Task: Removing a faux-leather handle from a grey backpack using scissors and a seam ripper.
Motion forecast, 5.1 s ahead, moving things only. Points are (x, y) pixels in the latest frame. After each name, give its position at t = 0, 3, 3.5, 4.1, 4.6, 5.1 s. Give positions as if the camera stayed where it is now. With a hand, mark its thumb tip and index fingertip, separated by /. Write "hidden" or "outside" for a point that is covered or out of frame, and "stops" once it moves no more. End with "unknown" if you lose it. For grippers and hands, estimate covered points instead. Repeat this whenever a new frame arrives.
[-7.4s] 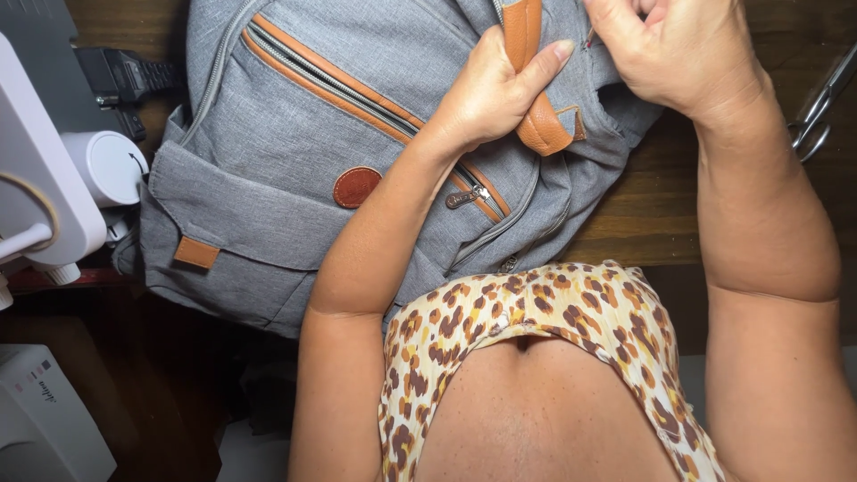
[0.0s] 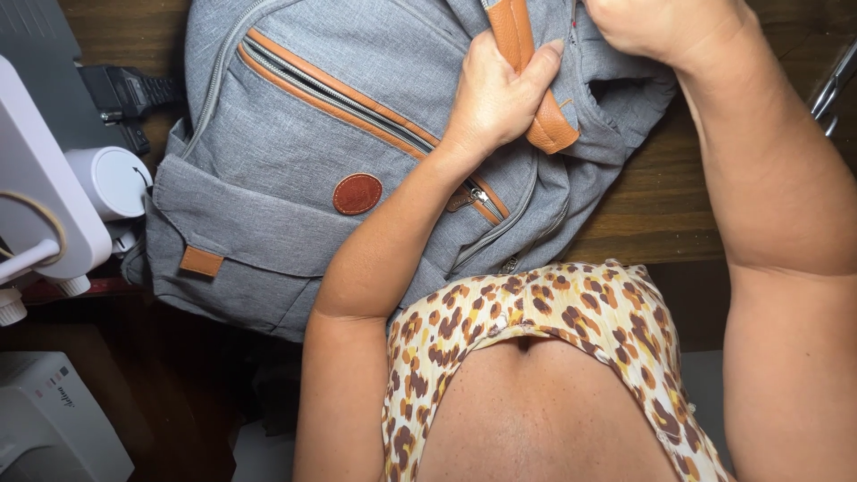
red-handled seam ripper: hidden hidden (576, 6) (617, 21) (606, 58) (597, 76)

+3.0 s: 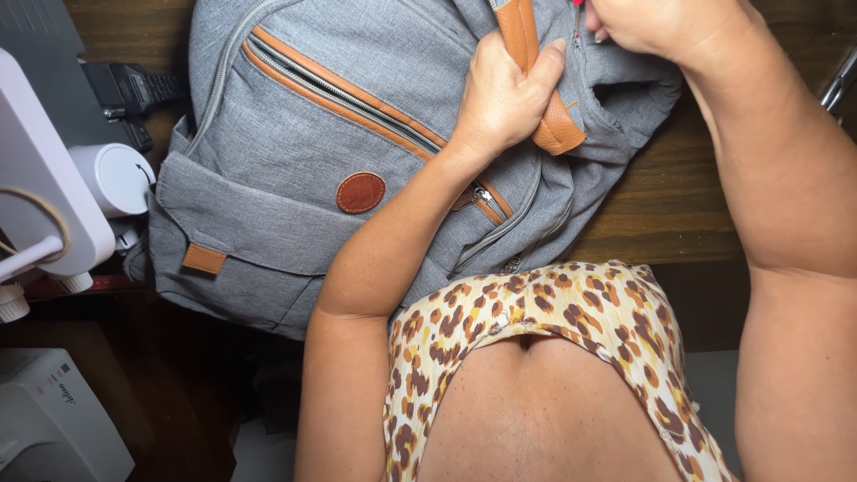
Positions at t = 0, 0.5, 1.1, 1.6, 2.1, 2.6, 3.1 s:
red-handled seam ripper: hidden (580, 5) (622, 21) (611, 58) (601, 76) (617, 85) (611, 85)

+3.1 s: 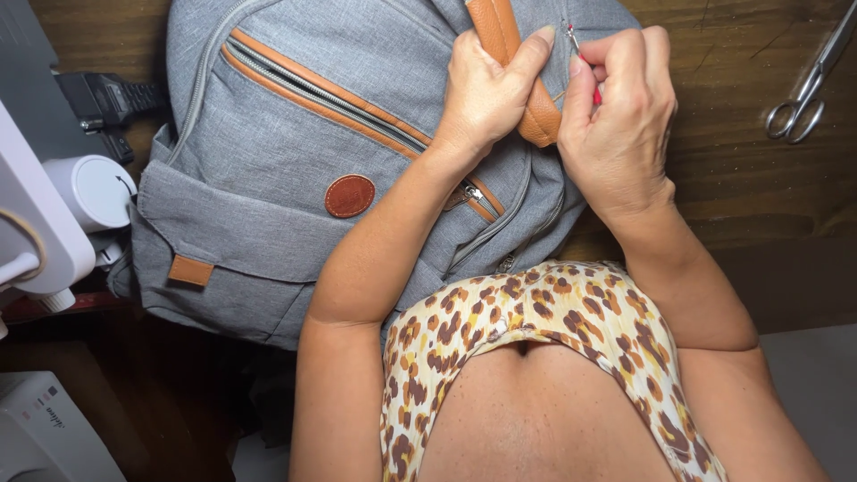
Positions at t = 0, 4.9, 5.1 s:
red-handled seam ripper: (595, 88) (573, 1) outside
right hand: (584, 62)/(589, 64) outside/(640, 15) outside

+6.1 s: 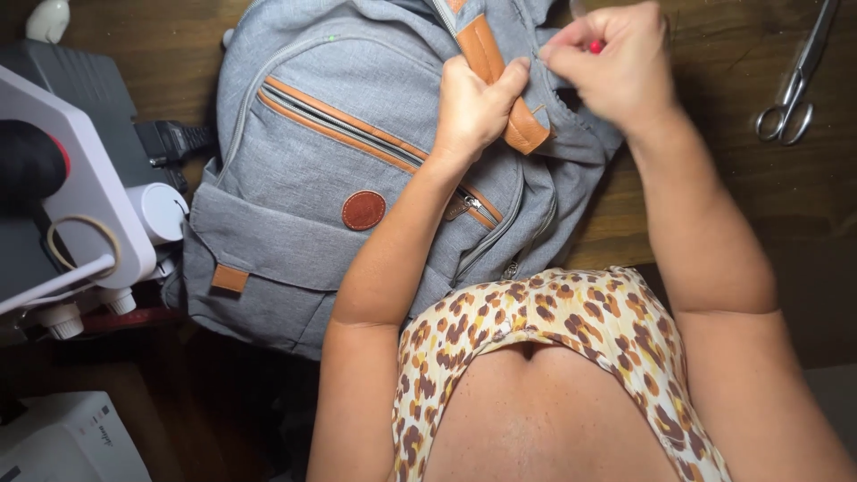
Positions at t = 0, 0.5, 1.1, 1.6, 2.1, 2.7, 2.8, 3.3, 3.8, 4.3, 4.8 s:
grey backpack with tan trim: (399, 166) (399, 165) (396, 169) (398, 166) (399, 163) (397, 162) (399, 164) (411, 159) (415, 153) (404, 153) (396, 159)
red-handled seam ripper: (595, 44) (592, 20) (577, 36) (565, 50) (580, 37) (740, 7) (751, 1) (713, 24) stops
left hand: (523, 61)/(495, 92) (522, 62)/(494, 87) (523, 60)/(502, 86) (528, 59)/(493, 85) (532, 52)/(490, 80) (527, 52)/(531, 5) (537, 52)/(553, 15) (555, 37)/(538, 23) (546, 17)/(540, 29) (526, 23)/(522, 30) (521, 73)/(506, 10)

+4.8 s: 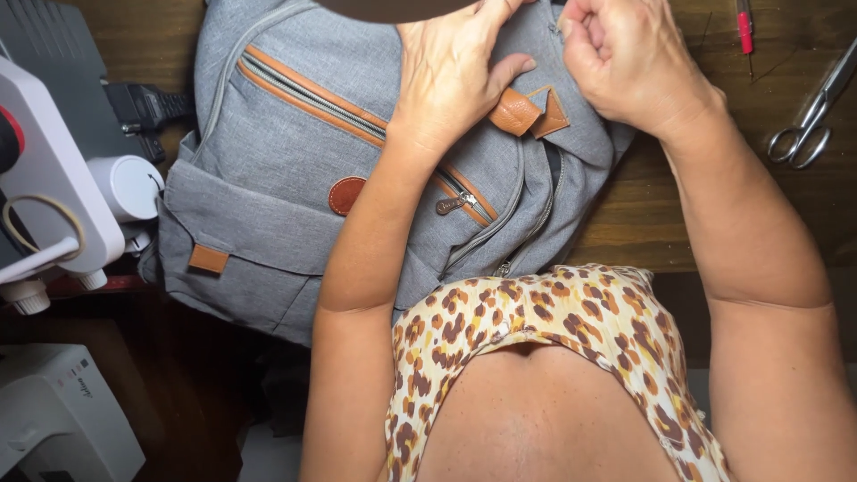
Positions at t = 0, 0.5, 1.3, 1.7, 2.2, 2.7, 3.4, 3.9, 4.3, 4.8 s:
metal scissors: (817, 111) (817, 111) (817, 111) (817, 111) (817, 111) (817, 111) (817, 111) (817, 111) (817, 111) (768, 191)
left hand: (532, 66)/outside (523, 77)/(519, 5) (533, 82)/(437, 13) (530, 45)/(482, 78) (522, 63)/(468, 89) (525, 61)/(471, 83) (523, 50)/(471, 76) (517, 20)/(489, 30) (509, 42)/(478, 53) (519, 53)/(507, 60)
right hand: (577, 26)/(574, 33) (589, 56)/(548, 41) (548, 55)/(564, 27) (557, 49)/(554, 28) (555, 37)/(549, 35) (562, 43)/(562, 49) outside outside (842, 102)/outside (743, 239)/(771, 200)

